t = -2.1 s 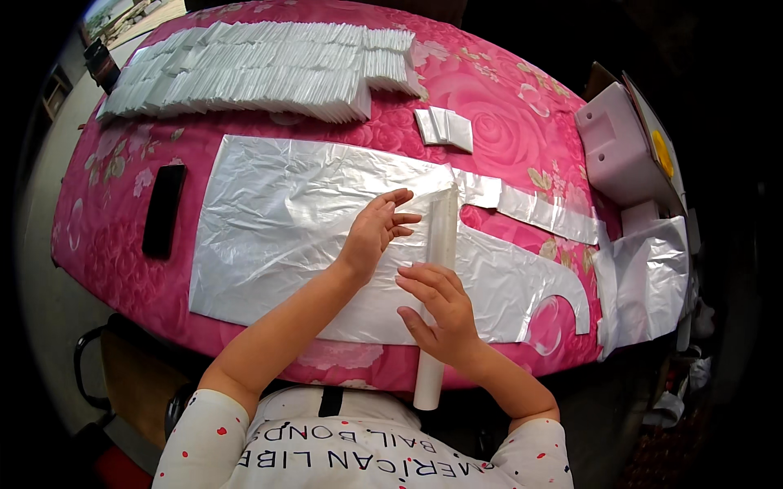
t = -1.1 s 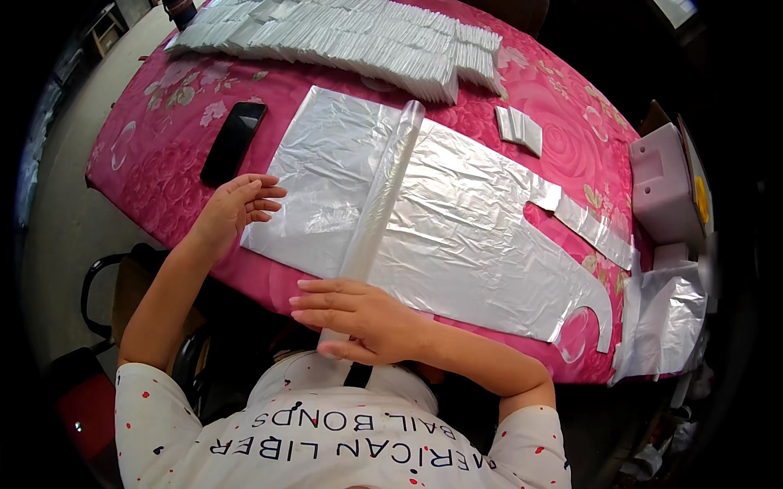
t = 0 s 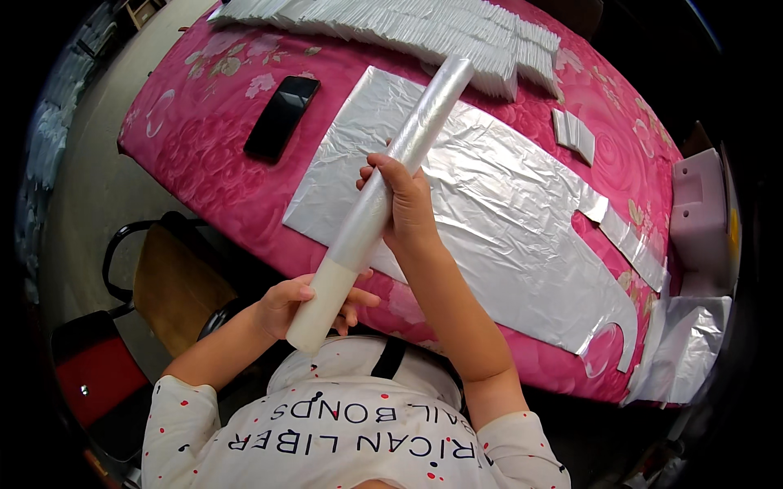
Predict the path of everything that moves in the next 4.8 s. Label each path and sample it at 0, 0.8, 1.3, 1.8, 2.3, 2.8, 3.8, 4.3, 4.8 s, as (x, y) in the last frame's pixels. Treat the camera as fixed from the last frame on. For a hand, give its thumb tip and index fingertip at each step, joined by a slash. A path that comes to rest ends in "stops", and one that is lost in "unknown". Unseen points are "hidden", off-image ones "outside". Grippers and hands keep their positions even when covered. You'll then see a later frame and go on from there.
white rolling tube: (379, 202) (387, 275) (384, 282) (361, 349) (475, 259) (477, 264) (499, 220) (512, 188) (512, 188)
thin white plastic apron: (401, 165) (410, 251) (417, 261) (531, 242) (489, 221) (475, 229) (469, 249) (465, 256) (463, 267)
left hand: (314, 289)/(365, 277) (339, 328)/(340, 331) (337, 336)/(341, 326) (298, 363)/(313, 346) (432, 315)/(467, 287) (422, 360)/(452, 314) (419, 339)/(452, 321) (405, 335)/(435, 330) (421, 313)/(450, 283)
right hand: (377, 157)/(383, 146) (516, 195)/(509, 188) (486, 201)/(486, 204) (602, 207)/(598, 206) (537, 170)/(534, 174) (475, 268)/(485, 231) (502, 235)/(505, 207) (478, 294)/(462, 267) (469, 299)/(464, 279)

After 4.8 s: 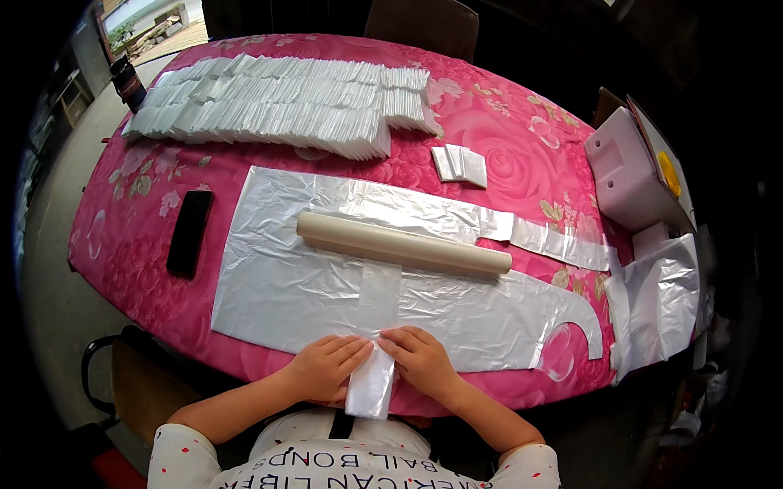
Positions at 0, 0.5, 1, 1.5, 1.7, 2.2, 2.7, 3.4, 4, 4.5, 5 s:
thin white plastic apron: (377, 330) (377, 293) (380, 295) (382, 293) (383, 292) (377, 337) (374, 313) (381, 312) (372, 311) (420, 237) (454, 182)
left hand: (354, 380)/(369, 348) (365, 329)/(353, 283) (382, 356)/(378, 306) (364, 340)/(373, 325) (365, 336)/(371, 326) (360, 374)/(375, 352) (363, 324)/(337, 282) (395, 349)/(375, 288) (328, 378)/(333, 360) (285, 403)/(285, 400) (310, 403)/(315, 393)
right hand: (396, 356)/(382, 340) (394, 318)/(397, 321) (395, 322)/(402, 296) (399, 323)/(389, 294) (410, 315)/(392, 294) (402, 354)/(387, 344) (391, 320)/(396, 323) (387, 325)/(398, 326) (359, 312)/(366, 280) (268, 413)/(251, 378) (467, 186)/(464, 184)

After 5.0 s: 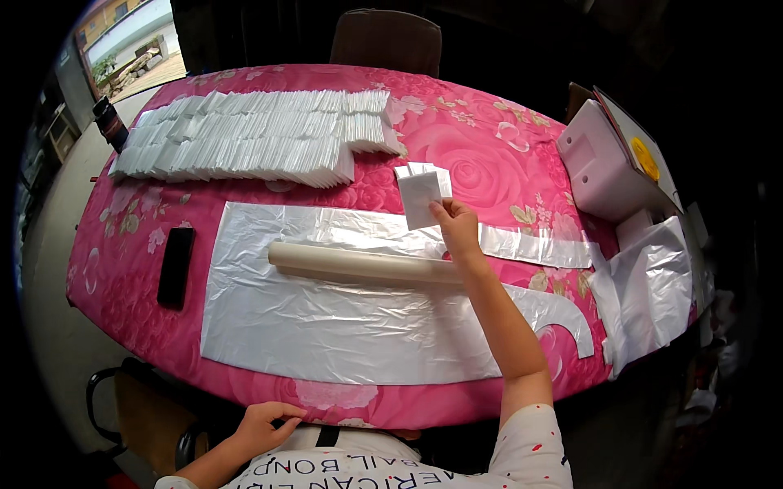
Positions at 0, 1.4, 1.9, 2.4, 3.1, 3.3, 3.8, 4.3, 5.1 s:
white rolling tube: (379, 267) (424, 319) (426, 321) (437, 326) (426, 324) (432, 330) (438, 337) (432, 333) (432, 333)
thin white plastic apron: (420, 200) (448, 185) stops
thin white plastic apron: (349, 296) (349, 296) (397, 306) (404, 315) (333, 295) (331, 294) (338, 298) (342, 295) (337, 291)
left hand: (298, 421)/(302, 412) (438, 378)/(448, 341) (437, 378)/(445, 344) (445, 347)/(443, 324) (249, 312)/(251, 314) (242, 310)/(242, 306) (416, 332)/(430, 303) (410, 342)/(414, 306) (409, 346)/(414, 306)
right hand: (433, 202)/(430, 201) (516, 328)/(522, 305) (574, 325)/(576, 324) (484, 323)/(487, 317) (412, 416)/(432, 412) (420, 418)/(434, 416) (424, 428)/(437, 430) (441, 270)/(433, 292) (577, 176)/(559, 157)

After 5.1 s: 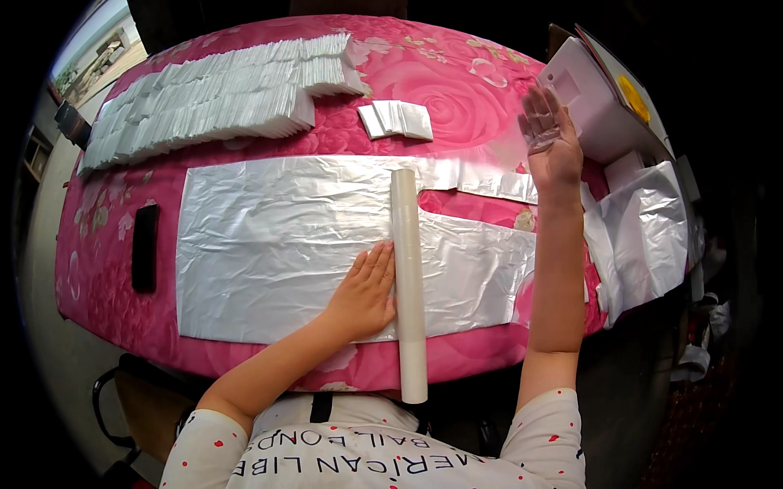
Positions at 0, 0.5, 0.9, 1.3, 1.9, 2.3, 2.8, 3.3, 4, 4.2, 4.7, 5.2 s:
white rolling tube: (409, 284) (409, 284) (409, 284) (413, 284) (271, 280) (228, 277) (222, 285) (237, 282) (242, 292) (231, 278) (234, 272) (253, 278)
thin white plastic apron: (306, 244) (302, 242) (277, 243) (286, 246) (265, 252) (226, 244) (218, 243) (230, 240) (239, 246) (219, 230) (229, 233) (256, 224)
left hand: (391, 298)/(392, 253) (404, 297)/(407, 255) (361, 213)/(371, 195) (365, 169)/(386, 185) (177, 253)/(204, 255) (196, 358)/(196, 342) (237, 383)/(235, 346) (271, 387)/(260, 367) (252, 410)/(267, 383) (251, 385)/(253, 353) (256, 380)/(254, 352) (236, 395)/(275, 373)
right hand: (563, 107)/(542, 86) (208, 259)/(209, 233) (342, 315)/(328, 277) (435, 323)/(435, 285) (257, 416)/(226, 381) (212, 294)/(203, 265) (201, 260)/(221, 226) (216, 262)/(223, 244) (240, 342)/(229, 310) (241, 322)/(247, 309) (249, 330)/(247, 299) (265, 342)/(252, 327)

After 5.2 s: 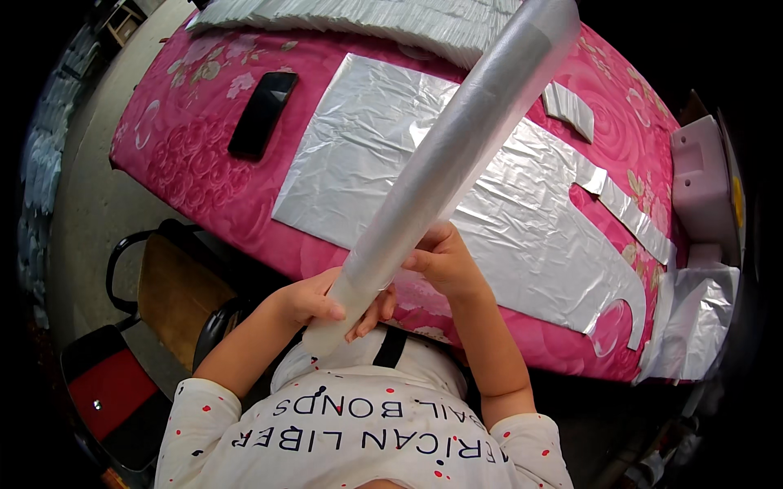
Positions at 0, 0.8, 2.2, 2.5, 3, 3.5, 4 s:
white rolling tube: (422, 189) (401, 212) (360, 310) (397, 335) (466, 243) (465, 234) (577, 222)
thin white plastic apron: (465, 137) (429, 160) (514, 228) (509, 235) (472, 216) (468, 215) (476, 217)
left hand: (345, 313)/(389, 300) (365, 262)/(382, 270) (312, 354)/(312, 343) (322, 355)/(327, 330) (435, 321)/(460, 283) (422, 356)/(457, 303) (421, 358)/(465, 311)
right hand: (403, 263)/(388, 241) (364, 299)/(374, 281) (589, 188)/(586, 191) (586, 188)/(582, 191) (525, 154)/(522, 156) (503, 199)/(509, 177) (575, 238)/(587, 213)

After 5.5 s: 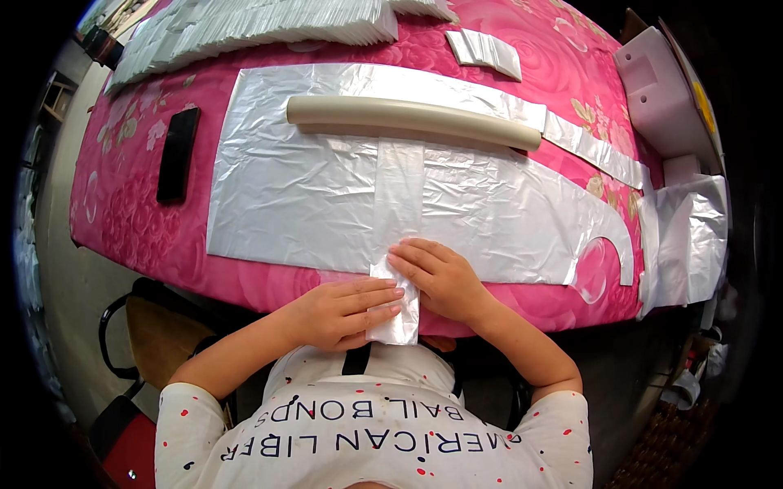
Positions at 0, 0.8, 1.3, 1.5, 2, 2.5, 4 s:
thin white plastic apron: (398, 238) (403, 192) (404, 192) (402, 189) (402, 224) (404, 224) (413, 217)
left hand: (371, 328)/(398, 304) (395, 255)/(387, 194) (402, 259)/(399, 204) (389, 247)/(398, 199) (375, 274)/(398, 255) (376, 259)/(394, 228) (425, 251)/(412, 177)
right hand: (412, 280)/(395, 258) (415, 213)/(421, 233) (422, 226)/(431, 200) (424, 229)/(408, 195) (425, 250)/(411, 234) (427, 255)/(417, 240) (423, 252)/(429, 236)

